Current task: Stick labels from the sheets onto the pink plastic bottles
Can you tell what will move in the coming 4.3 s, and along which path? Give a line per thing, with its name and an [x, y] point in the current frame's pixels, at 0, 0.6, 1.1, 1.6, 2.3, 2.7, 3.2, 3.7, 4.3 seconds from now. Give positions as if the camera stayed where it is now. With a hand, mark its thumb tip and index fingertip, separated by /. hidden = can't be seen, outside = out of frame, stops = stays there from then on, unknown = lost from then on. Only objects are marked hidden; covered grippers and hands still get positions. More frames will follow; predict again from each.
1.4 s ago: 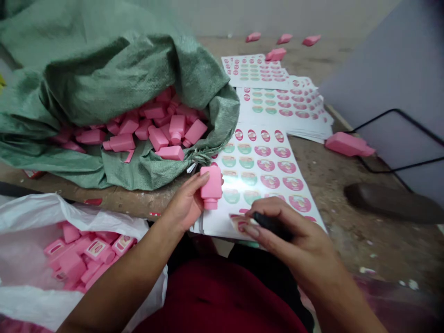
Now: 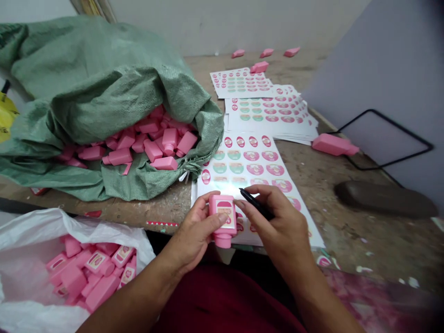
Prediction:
pink plastic bottle: [223, 220] [83, 271] hidden hidden hidden hidden hidden hidden hidden
pink plastic bottle: [164, 164] [164, 164] [164, 157] [216, 194] [215, 193] [215, 192] [231, 219] stops
black pen-like tool: [257, 204] [259, 196] [274, 227] [261, 223] [263, 223] [291, 251] [277, 216] [263, 213] [256, 214]
pink and cream label: hidden [237, 222] [237, 222] [237, 222] [237, 222] [254, 250] [248, 223] [241, 222] [237, 217]
left hand: [230, 212]/[220, 195] [113, 230]/[114, 203] [166, 168]/[166, 156] [226, 192]/[220, 181] [220, 186]/[221, 182] [217, 185]/[221, 182] [219, 193]/[234, 194] [216, 195]/[233, 194] [245, 218]/[233, 200]
right hand: [238, 199]/[243, 193] [245, 198]/[246, 193] [261, 220]/[257, 219] [252, 217]/[251, 219] [249, 217]/[247, 215] [261, 255]/[254, 241] [251, 212]/[257, 215] [244, 212]/[256, 208] [246, 209]/[251, 206]

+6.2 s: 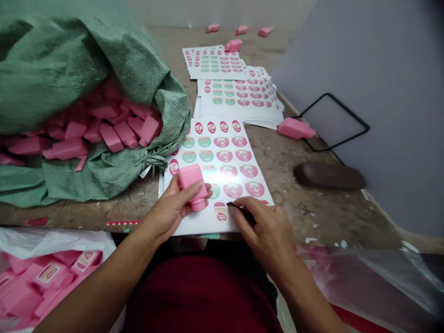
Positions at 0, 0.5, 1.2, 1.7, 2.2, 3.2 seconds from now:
pink plastic bottle: [193, 186] [197, 188] [194, 188] [194, 189] [193, 189] [207, 214]
left hand: [203, 182]/[197, 175] [205, 183]/[202, 178] [200, 183]/[198, 177] [201, 184]/[200, 177] [201, 184]/[199, 176] [199, 187]/[212, 187]
right hand: [234, 207]/[232, 207] [233, 204]/[232, 206] [234, 203]/[233, 206] [233, 204]/[233, 205] [232, 205]/[231, 206] [225, 202]/[233, 193]

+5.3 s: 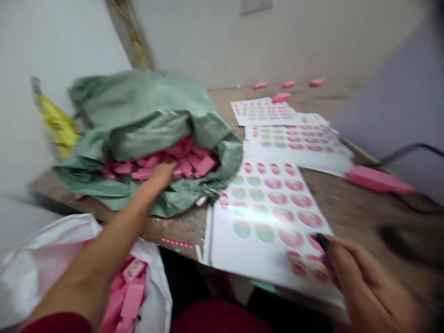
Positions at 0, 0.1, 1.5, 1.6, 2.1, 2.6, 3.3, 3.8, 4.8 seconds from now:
pink plastic bottle: hidden hidden [267, 227] [268, 228] [261, 224] [271, 237] [285, 257] [281, 254] [209, 251]
black pen-like tool: [325, 244] [338, 247] [318, 271] [318, 271] [313, 295] [392, 299] [328, 258] [318, 262] [313, 235]
pink and cream label: [297, 265] [297, 265] [297, 265] [297, 265] [294, 262] [362, 274] [312, 266] [303, 260] [213, 251]
left hand: [171, 171]/[180, 166] [173, 173]/[181, 166] [276, 222]/[268, 216] [277, 223]/[268, 218] [268, 219]/[266, 214] [280, 229]/[270, 219] [265, 222]/[279, 228] [294, 247]/[276, 232] [210, 234]/[210, 231]
right hand: [331, 248]/[319, 244] [344, 254]/[330, 250] [305, 260]/[300, 263] [304, 259]/[300, 263] [296, 284]/[283, 262] [352, 279]/[350, 278] [302, 249]/[313, 241] [298, 248]/[301, 240] [293, 237]/[294, 232]

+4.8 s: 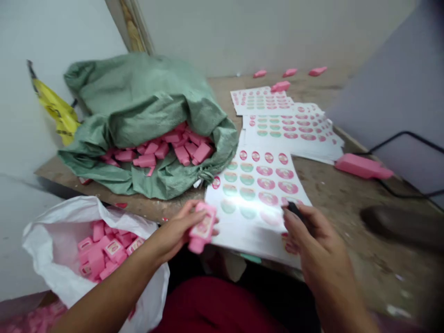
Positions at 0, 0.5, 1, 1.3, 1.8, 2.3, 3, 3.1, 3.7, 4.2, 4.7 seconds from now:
pink plastic bottle: [182, 154] [183, 158] [215, 180] [243, 200] [267, 220] [263, 215] [262, 233] [260, 234] [260, 230] [166, 229] hidden
black pen-like tool: [297, 214] [313, 235] [330, 257] [327, 256] [325, 254] [315, 266] [313, 231] [303, 230] [297, 230] [334, 236] [343, 250]
pink and cream label: [289, 244] [289, 244] [289, 244] [289, 244] [289, 244] [291, 245] [280, 233] [273, 233] [271, 227] [166, 232] hidden
left hand: [203, 212]/[204, 213] [185, 157]/[183, 154] unknown

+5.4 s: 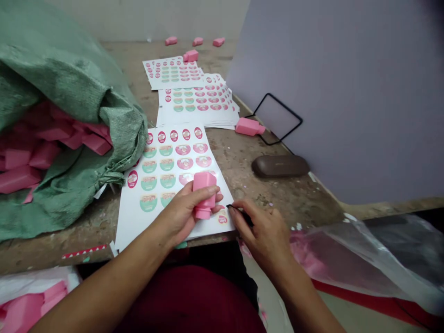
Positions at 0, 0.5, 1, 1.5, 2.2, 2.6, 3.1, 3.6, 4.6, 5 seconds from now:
pink plastic bottle: [205, 193] [204, 193] [203, 192] [204, 191] [204, 192] [202, 191] stops
black pen-like tool: [243, 215] [242, 213] [245, 213] [243, 214] [246, 215] [237, 233] [250, 237] [231, 207] [238, 208] [249, 209]
left hand: [216, 187]/[214, 184] [210, 185]/[213, 184] [206, 183]/[211, 180] [207, 184]/[212, 181] [206, 184]/[210, 181] [202, 181]/[208, 178] [200, 180]/[207, 177] [196, 180]/[205, 175] [198, 180]/[209, 179] [198, 181]/[210, 180]
right hand: [234, 209]/[230, 213] [231, 206]/[230, 213] [234, 206]/[231, 209] [231, 209]/[228, 211] [235, 210]/[229, 208] [238, 226]/[225, 222] [229, 233]/[224, 225] [221, 208]/[219, 208] [224, 212]/[224, 213] [233, 209]/[232, 198]

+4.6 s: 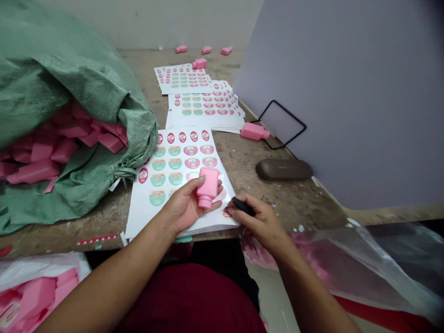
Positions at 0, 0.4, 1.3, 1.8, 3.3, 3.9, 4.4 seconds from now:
pink plastic bottle: [207, 186] [208, 187] [201, 187] [176, 205] [179, 218] stops
black pen-like tool: [243, 206] [254, 207] [267, 206] [210, 249] [209, 211] [209, 207] [215, 208]
pink and cream label: [228, 210] [227, 210] [256, 196] [190, 225] [179, 218] [181, 216] [194, 221]
left hand: [206, 178]/[216, 177] [206, 179]/[217, 179] [204, 188]/[214, 174] [167, 193]/[186, 188] [156, 188]/[179, 193] [165, 192]/[178, 192] [170, 195]/[177, 194]
right hand: [229, 209]/[229, 211] [239, 206]/[237, 197] [261, 210]/[259, 204] [194, 243]/[193, 224] [189, 211]/[191, 212] [191, 208]/[193, 211] [188, 211]/[203, 205]

